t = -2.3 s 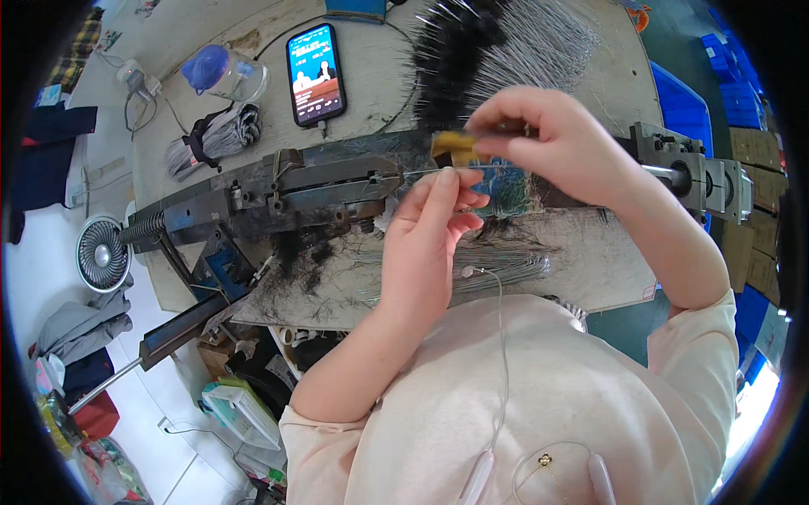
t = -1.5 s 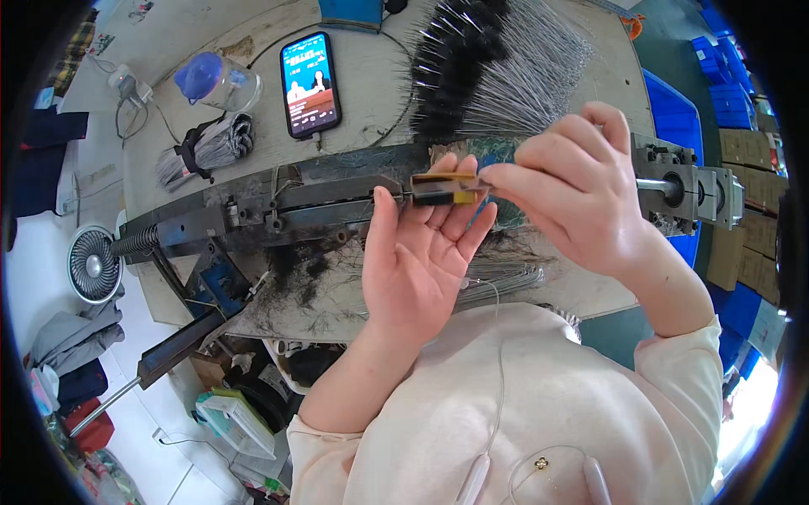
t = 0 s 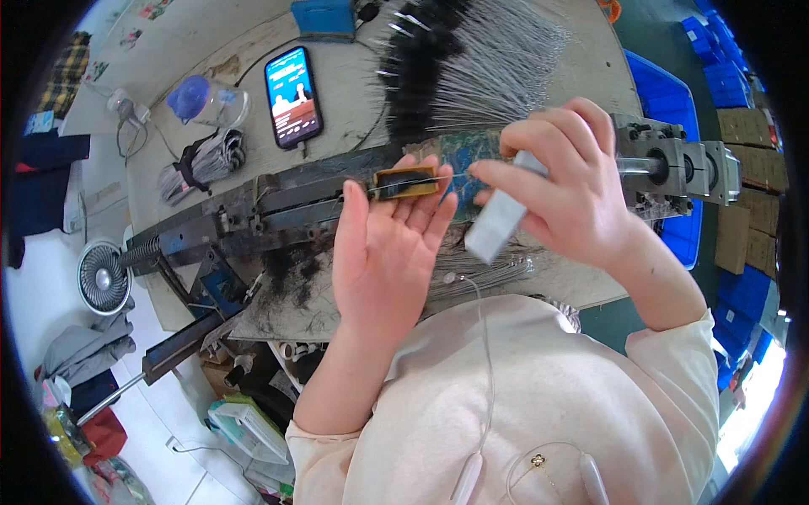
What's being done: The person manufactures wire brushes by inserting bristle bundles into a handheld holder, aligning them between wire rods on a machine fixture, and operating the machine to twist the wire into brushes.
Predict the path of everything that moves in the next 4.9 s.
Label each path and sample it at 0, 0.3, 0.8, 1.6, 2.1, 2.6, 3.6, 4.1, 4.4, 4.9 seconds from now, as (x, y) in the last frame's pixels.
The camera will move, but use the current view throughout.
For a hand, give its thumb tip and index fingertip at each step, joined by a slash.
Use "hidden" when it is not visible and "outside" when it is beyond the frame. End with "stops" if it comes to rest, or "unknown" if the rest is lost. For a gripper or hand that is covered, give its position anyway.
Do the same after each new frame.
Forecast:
yellow bristle holder: (406, 182) (417, 181) (417, 181) (417, 181) (417, 181) (417, 181) (417, 181) (417, 181) (417, 181) (479, 258)
flat metal blade: (503, 210) (512, 234) (520, 256) (542, 228) (562, 200) (597, 138) (417, 206) (425, 220) (481, 248) (501, 238)
white wrapped clamp handle: (395, 243) (395, 243) (395, 243) (395, 243) (395, 243) (395, 243) (395, 243) (374, 231) stops
folded brush wire: (461, 174) (461, 174) (461, 174) (461, 174) (492, 167) hidden hidden hidden hidden hidden
folded brush wire: hidden hidden hidden (248, 291) (486, 188) (454, 198) (566, 166) (547, 178) (478, 173) (478, 173)
left hand: (337, 182)/(415, 160) (397, 217)/(427, 197) (218, 364)/(230, 356) (368, 290)/(369, 258) (395, 277)/(410, 238) (371, 274)/(378, 266) (361, 245)/(363, 230) (394, 243)/(380, 229) (254, 297)/(268, 292) (256, 300)/(269, 294)
right hand: (515, 194)/(507, 178) (542, 251)/(529, 232) (523, 259)/(521, 250) (491, 272)/(479, 238) (560, 191)/(558, 176) (587, 133)/(580, 116) (418, 197)/(412, 188) (422, 203)/(396, 189) (467, 235)/(429, 204) (500, 231)/(485, 222)

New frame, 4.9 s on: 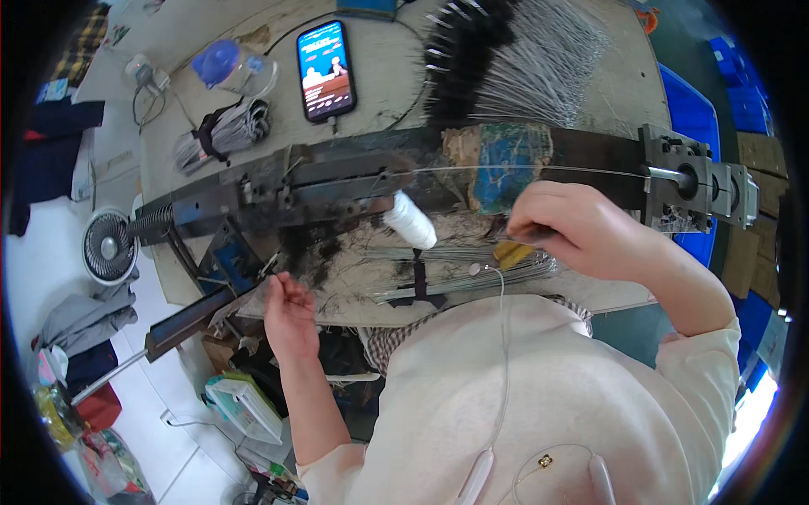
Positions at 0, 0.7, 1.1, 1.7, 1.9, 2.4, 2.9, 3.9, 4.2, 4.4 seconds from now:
yellow bristle holder: (512, 252) (462, 160) (447, 167) (450, 164) (449, 165) (448, 165) (452, 164) (448, 182) stops
flat metal blade: (536, 235) (496, 154) (538, 133) (469, 173) (487, 169) (470, 169) (521, 202) (559, 250) (637, 224) (634, 220)
folded brush wire: (528, 167) (508, 166) (543, 162) stops
left hand: (270, 278)/(285, 273) (446, 178)/(474, 183) (385, 167)/(468, 145) (383, 167)/(466, 140) (384, 165)/(467, 140) (383, 165)/(463, 137) (378, 157)/(467, 143) (214, 349)/(225, 343) (249, 314)/(268, 300) (466, 283)/(457, 235)
right hand: (535, 228)/(522, 217) (503, 153)/(492, 134) (530, 144)/(510, 126) (521, 175)/(514, 160) (541, 170)/(533, 158) (528, 174)/(516, 161) (540, 178)/(537, 165) (558, 259)/(560, 249) (614, 229)/(612, 225) (699, 304)/(692, 275)

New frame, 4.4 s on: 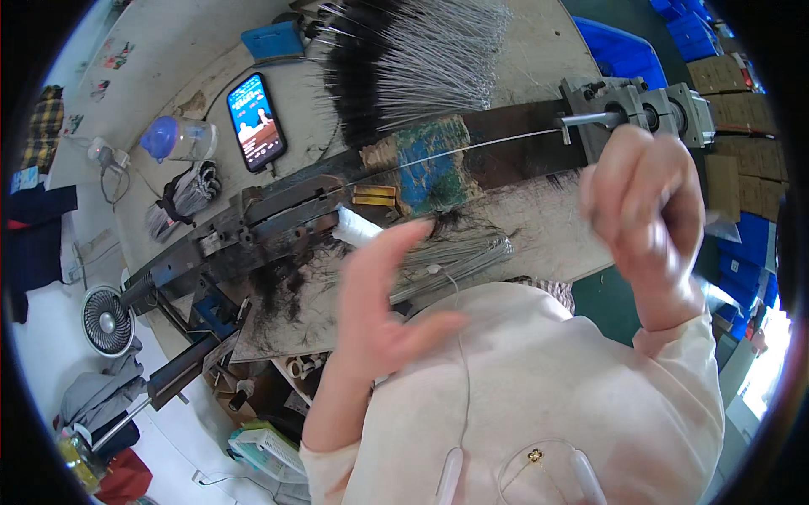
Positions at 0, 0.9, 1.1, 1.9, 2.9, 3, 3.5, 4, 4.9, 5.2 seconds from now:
yellow bristle holder: (374, 196) (374, 196) (374, 196) (374, 196) (374, 196) (374, 196) (378, 193) (377, 194) (372, 175) (382, 182)
flat metal blade: (578, 182) (547, 166) (546, 193) (458, 243) (452, 239) (447, 226) (402, 194) (400, 199) (395, 167) (393, 171)
folded brush wire: (458, 149) (449, 106) hidden hidden hidden hidden hidden hidden hidden hidden
folded brush wire: hidden hidden (378, 169) (393, 206) (427, 165) (427, 165) (427, 165) (427, 165) (333, 196) (353, 189)
left hand: (402, 288)/(383, 247) (330, 283)/(350, 252) (315, 284)/(328, 266) (370, 220)/(364, 212) (264, 306)/(278, 304) (248, 320)/(261, 316) (245, 324)/(253, 320) (242, 325)/(252, 320) (366, 197)/(395, 195) (324, 196)/(393, 165)
right hand: (636, 251)/(620, 221) (550, 155)/(542, 143) (548, 167)/(540, 156) (456, 212)/(433, 193) (447, 220)/(404, 214) (446, 215)/(405, 207) (410, 195)/(393, 174) (413, 195)/(397, 181) (407, 166)/(387, 158) (407, 163)/(387, 154)

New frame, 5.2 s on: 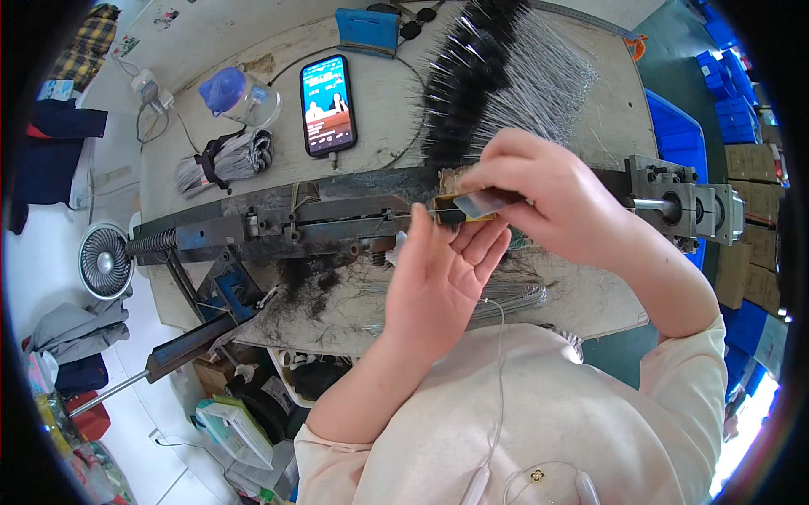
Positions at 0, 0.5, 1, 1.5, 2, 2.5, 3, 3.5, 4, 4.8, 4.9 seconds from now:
yellow bristle holder: (463, 207) (451, 208) stops
flat metal blade: (484, 202) (461, 215) (452, 229) (482, 212) (466, 211) (462, 206) (537, 251) (538, 289) (586, 273) (475, 260) (567, 258)
white wrapped clamp handle: (397, 247) (397, 247) (397, 247) (397, 247) (397, 247) (397, 247) (397, 247) (397, 247) (397, 247) (444, 259) (438, 269)
folded brush wire: (467, 207) (533, 203) (533, 203) (533, 203) (533, 203) (533, 203) (533, 203) (533, 203) (533, 203) (533, 203) (522, 201)
left hand: (408, 207)/(477, 194) (386, 208)/(462, 183) (388, 206)/(461, 180) (383, 204)/(462, 179) (382, 205)/(460, 179) (382, 205)/(458, 178) (390, 199)/(462, 184) (269, 331)/(287, 314) (224, 367)/(239, 361) (329, 327)/(394, 280) (387, 303)/(418, 269)
right hand: (499, 199)/(484, 184) (526, 219)/(516, 202) (518, 230)/(509, 217) (543, 218)/(534, 202) (538, 219)/(523, 202) (521, 216)/(509, 200) (547, 230)/(541, 211) (540, 299)/(541, 289) (574, 271)/(575, 265) (462, 272)/(464, 262) (555, 239)/(556, 219)

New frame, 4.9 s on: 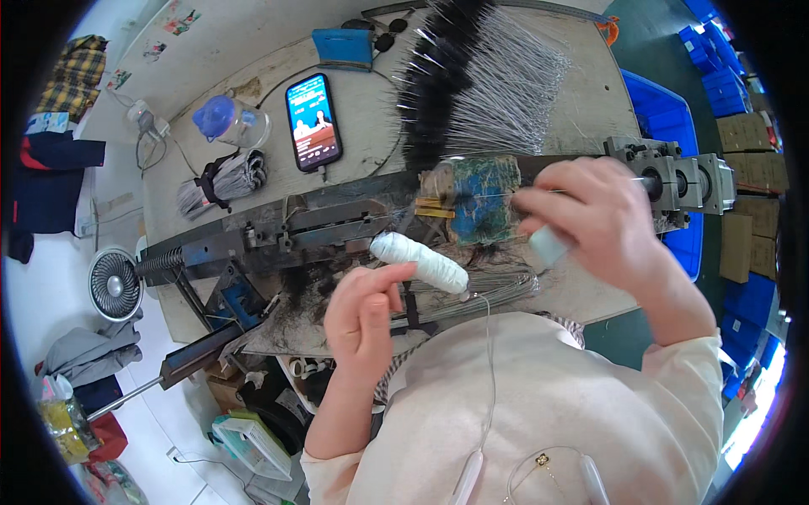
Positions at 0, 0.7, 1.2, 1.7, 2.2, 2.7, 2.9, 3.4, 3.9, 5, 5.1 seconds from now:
yellow bristle holder: (435, 207) (435, 207) (435, 207) (435, 207) (435, 207) (494, 259) (481, 171) (442, 202) (434, 207) stops
flat metal blade: (549, 245) (485, 237) (437, 231) (432, 229) (483, 250) (534, 229) (555, 140) (467, 189) (434, 231) (456, 205) (443, 206)
white wrapped clamp handle: (421, 263) (421, 263) (421, 263) (394, 251) stops
folded brush wire: hidden (569, 227) (583, 191) (582, 190) (536, 191) (536, 191) (485, 199) (408, 209) (483, 198) stops
left hand: (375, 296)/(404, 265) (511, 233)/(510, 232) (367, 265)/(350, 250) (424, 259)/(400, 239) (266, 318)/(280, 311) (345, 292)/(359, 286) (523, 225)/(530, 231) (422, 212)/(457, 214) (372, 211)/(442, 181) unknown
right hand: (535, 227)/(533, 208) (621, 86)/(596, 60) (450, 221)/(445, 215) (434, 227)/(419, 215) (488, 242)/(451, 220) (514, 234)/(499, 224) (523, 185)/(504, 162) (469, 195)/(454, 182) (493, 217)/(473, 207) (519, 200)/(507, 192) (512, 199)/(499, 190)

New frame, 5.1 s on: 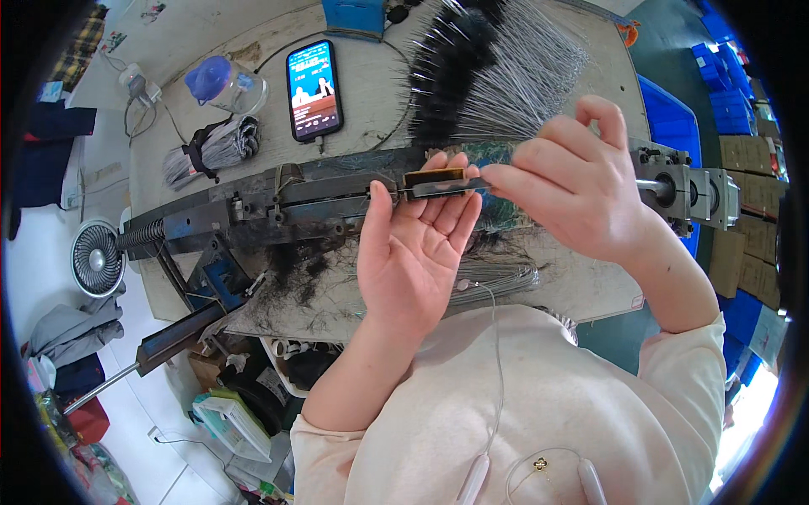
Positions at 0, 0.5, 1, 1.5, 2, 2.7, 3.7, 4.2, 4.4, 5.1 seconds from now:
flat metal blade: (451, 187) (486, 221) (566, 258) (526, 269) (650, 241) hidden (617, 188) (438, 209) (429, 211) (478, 236)
white wrapped clamp handle: (395, 236) (395, 236) (395, 236) (395, 236) (395, 236) (422, 246) (465, 271) (427, 248) (420, 246) (396, 238)
folded brush wire: hidden hidden hidden hidden (568, 243) hidden (552, 188) (589, 186) (590, 190) (516, 184)
left hand: (367, 183)/(446, 157) (362, 181)/(443, 156) (401, 182)/(443, 173) (228, 346)/(238, 336) (244, 327)/(261, 313) (351, 324)/(384, 265) (479, 207)/(472, 203) (408, 237)/(407, 223) (436, 241)/(430, 223) (249, 299)/(263, 294)
right hand: (526, 185)/(514, 175) (514, 192)/(510, 175) (551, 238)/(539, 214) (529, 274)/(526, 263) (607, 242)/(609, 240) (471, 252)/(468, 237) (592, 177)/(571, 140) (439, 202)/(439, 194) (433, 204)/(432, 193) (487, 233)/(453, 206)

